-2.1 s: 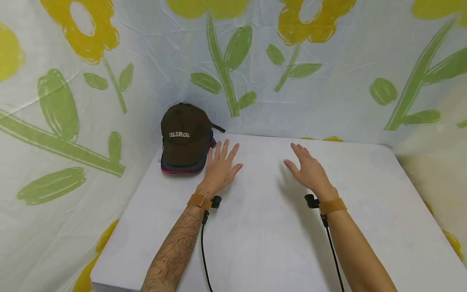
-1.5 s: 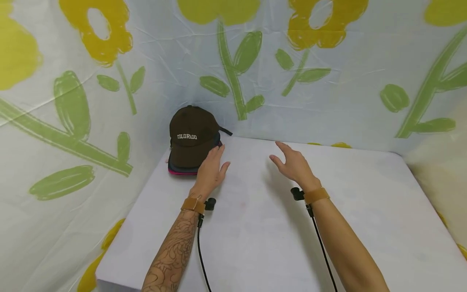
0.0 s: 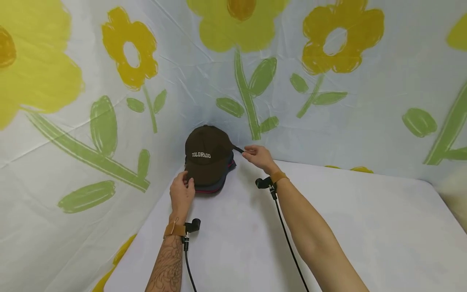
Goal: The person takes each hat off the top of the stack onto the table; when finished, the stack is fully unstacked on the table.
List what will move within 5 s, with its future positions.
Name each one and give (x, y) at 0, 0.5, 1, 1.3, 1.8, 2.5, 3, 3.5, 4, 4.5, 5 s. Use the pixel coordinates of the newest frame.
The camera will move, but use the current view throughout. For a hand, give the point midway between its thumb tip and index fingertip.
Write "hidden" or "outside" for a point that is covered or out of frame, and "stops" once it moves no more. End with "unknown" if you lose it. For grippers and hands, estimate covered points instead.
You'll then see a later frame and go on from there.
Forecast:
brown COLORADO cap: (208, 152) (208, 153) (207, 153) (207, 154) (207, 153) (205, 150) (210, 148) (212, 144) (226, 145) (236, 148) (248, 149)
left hand: (190, 176) (188, 177) (188, 176) (188, 176) (188, 174) (186, 172) (190, 170) (192, 166) (206, 167) (215, 168) (225, 168)
right hand: (245, 152) (236, 149) (232, 148) (233, 148) (231, 147) (229, 144) (236, 142) (241, 139) (256, 140) (266, 144) (277, 145)

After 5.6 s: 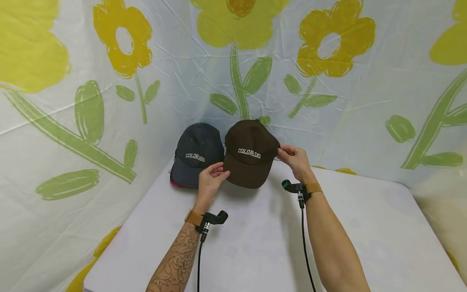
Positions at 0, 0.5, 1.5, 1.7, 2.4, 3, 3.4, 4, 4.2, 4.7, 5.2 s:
brown COLORADO cap: (250, 151) (260, 156) (285, 169) (290, 171) (302, 175) (306, 181) (309, 183) (310, 185) stops
left hand: (227, 169) (238, 174) (262, 186) (267, 188) (281, 191) (288, 194) (292, 198) (294, 202) (296, 203) (297, 202) (283, 187)
right hand: (279, 150) (289, 155) (315, 167) (319, 169) (333, 171) (336, 176) (336, 178) (330, 182) (331, 183) (334, 184) (337, 168)

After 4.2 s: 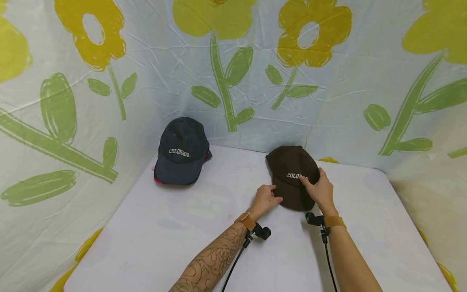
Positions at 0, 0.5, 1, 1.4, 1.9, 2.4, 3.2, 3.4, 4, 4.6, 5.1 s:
left hand: (281, 194) (282, 193) (268, 178) (255, 173) (234, 170) (214, 168) (186, 170) (182, 170) (166, 171) (157, 174) (158, 173)
right hand: (314, 172) (316, 173) (319, 158) (303, 157) (283, 156) (263, 154) (233, 157) (230, 157) (215, 155) (209, 149) (207, 147)

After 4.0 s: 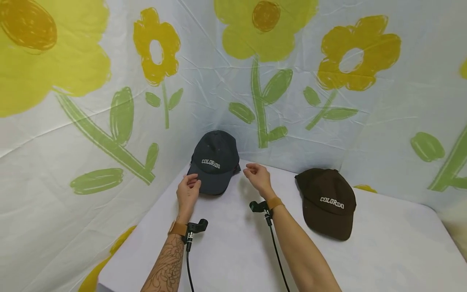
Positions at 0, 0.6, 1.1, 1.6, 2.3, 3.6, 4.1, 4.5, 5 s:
gray-blue COLORADO cap: (214, 161) (214, 161) (212, 160) (213, 158) (218, 152) (269, 168) (272, 177) (273, 180) (274, 183)
left hand: (198, 179) (189, 181) (190, 180) (191, 177) (197, 173) (245, 187) (249, 193) (250, 196) (252, 197)
right hand: (246, 168) (240, 162) (238, 160) (237, 156) (246, 148) (298, 167) (299, 177) (300, 180) (301, 182)

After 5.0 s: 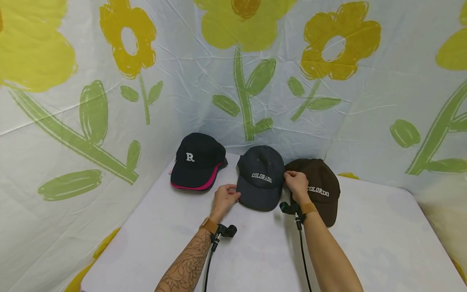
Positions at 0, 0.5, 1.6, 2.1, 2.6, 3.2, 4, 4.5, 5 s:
left hand: (239, 191) (240, 191) (198, 170) (177, 173) (171, 178) (173, 177) (174, 174) (174, 171) unknown
right hand: (287, 173) (286, 175) (267, 156) (242, 157) (225, 159) (224, 157) (224, 151) (225, 144) unknown

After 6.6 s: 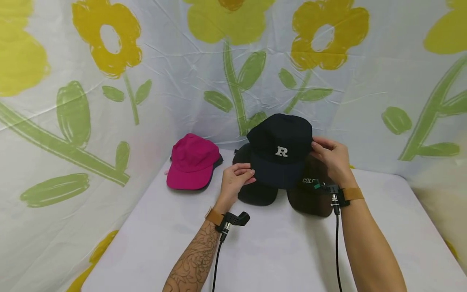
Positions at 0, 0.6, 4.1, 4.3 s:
black cap with letter R: (280, 149) (306, 156) (384, 199) (382, 198)
left hand: (254, 169) (277, 176) (361, 216) (360, 216)
right hand: (314, 141) (344, 150) (424, 193) (421, 194)

